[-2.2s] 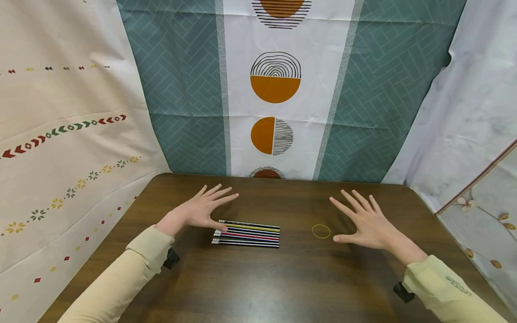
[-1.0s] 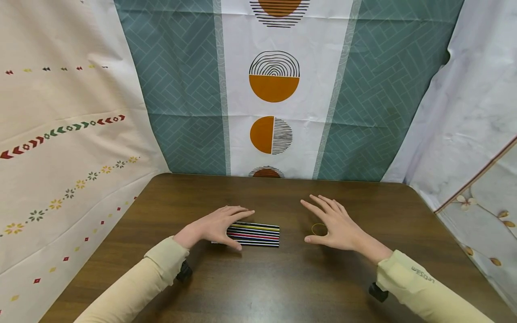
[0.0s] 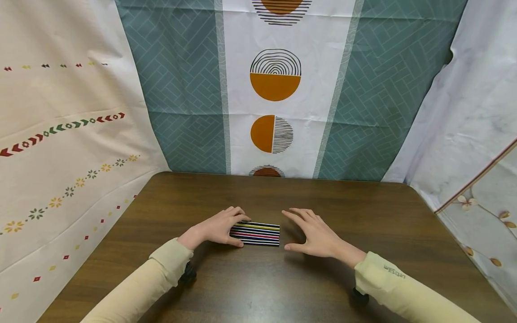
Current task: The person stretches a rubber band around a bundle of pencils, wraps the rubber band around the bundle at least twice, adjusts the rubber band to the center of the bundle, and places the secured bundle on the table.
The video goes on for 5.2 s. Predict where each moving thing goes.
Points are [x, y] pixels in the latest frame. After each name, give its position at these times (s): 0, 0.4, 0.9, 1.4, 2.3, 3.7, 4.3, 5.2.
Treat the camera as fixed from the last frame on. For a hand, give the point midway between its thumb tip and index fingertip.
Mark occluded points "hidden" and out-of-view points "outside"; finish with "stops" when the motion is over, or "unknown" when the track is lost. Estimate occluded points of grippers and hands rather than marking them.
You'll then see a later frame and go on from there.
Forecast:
bundle of striped pencils: [249, 233] [249, 234] [249, 234] [250, 234] [251, 231] [252, 225] stops
right hand: [281, 230] [274, 232] [271, 234] [270, 237] [270, 238] [270, 222] [270, 224] [280, 227]

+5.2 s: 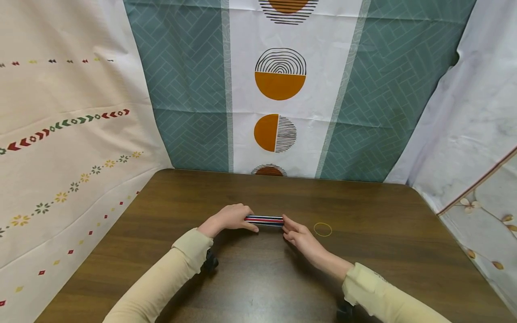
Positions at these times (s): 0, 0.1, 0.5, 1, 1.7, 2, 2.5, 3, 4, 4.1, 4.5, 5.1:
left hand: [252, 230] [252, 229] [255, 228] [256, 227] [267, 223] [265, 223] [263, 221] [263, 220] [261, 220] [261, 220] [262, 220] [257, 221]
right hand: [283, 226] [282, 227] [282, 226] [283, 223] [285, 223] [284, 223] [283, 224] [283, 223] [282, 221] [282, 221] [282, 224] [310, 221]

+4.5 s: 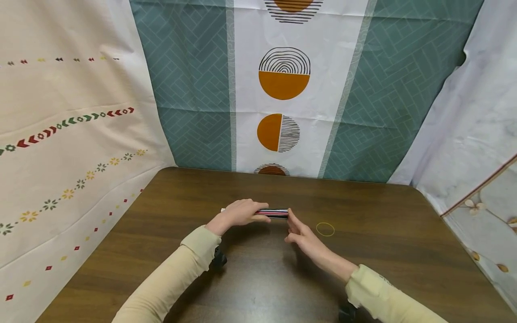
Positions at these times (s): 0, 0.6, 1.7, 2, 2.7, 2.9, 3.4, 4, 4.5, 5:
yellow rubber band: [326, 230] [326, 230] [323, 229] [317, 233] [316, 246] [310, 240] [301, 222] [286, 216] [278, 218] [274, 216]
right hand: [285, 223] [313, 221] [323, 235] [315, 235] [314, 246] [307, 239] [297, 221] [282, 214] [273, 217] [271, 216]

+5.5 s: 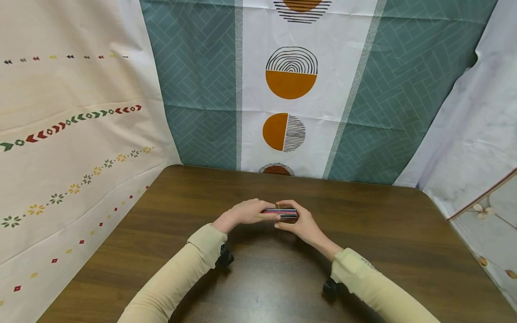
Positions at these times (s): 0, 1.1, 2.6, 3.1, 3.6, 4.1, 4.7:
bundle of striped pencils: [268, 212] [266, 201] [267, 200] [267, 201] [270, 205] [272, 215] [275, 222]
yellow rubber band: [279, 214] [280, 210] [282, 214] [282, 215] [285, 217] [287, 221] [287, 224]
left hand: [275, 219] [270, 207] [273, 207] [272, 208] [274, 212] [273, 224] [283, 232]
right hand: [275, 215] [280, 219] [281, 232] [283, 232] [284, 226] stops

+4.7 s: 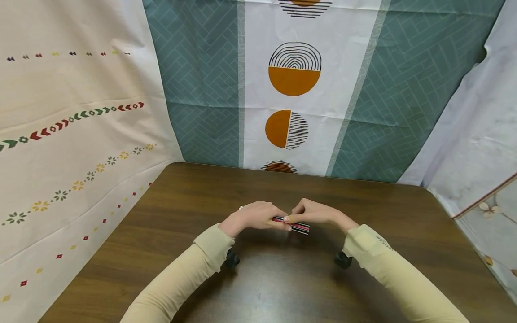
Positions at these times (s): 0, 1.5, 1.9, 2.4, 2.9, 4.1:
bundle of striped pencils: [277, 220] [276, 222] [274, 222] [269, 210] [270, 200] [268, 203]
yellow rubber band: [289, 223] [290, 223] [290, 220] [290, 220] [286, 211] [280, 204]
left hand: [285, 230] [280, 232] [276, 230] [273, 218] [276, 204] [272, 208]
right hand: [288, 225] [293, 215] [293, 219] [299, 232] [292, 230] [293, 198]

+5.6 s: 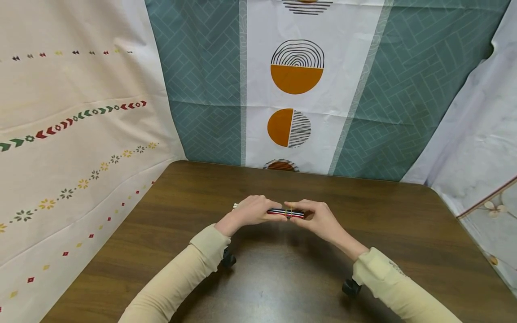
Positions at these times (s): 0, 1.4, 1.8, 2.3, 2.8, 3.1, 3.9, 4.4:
bundle of striped pencils: [273, 211] [277, 214] [280, 214] [281, 215] [283, 212] [283, 213] [279, 212] [287, 210]
right hand: [285, 213] [289, 217] [293, 216] [292, 218] [296, 214] [294, 216] [287, 215] [296, 213]

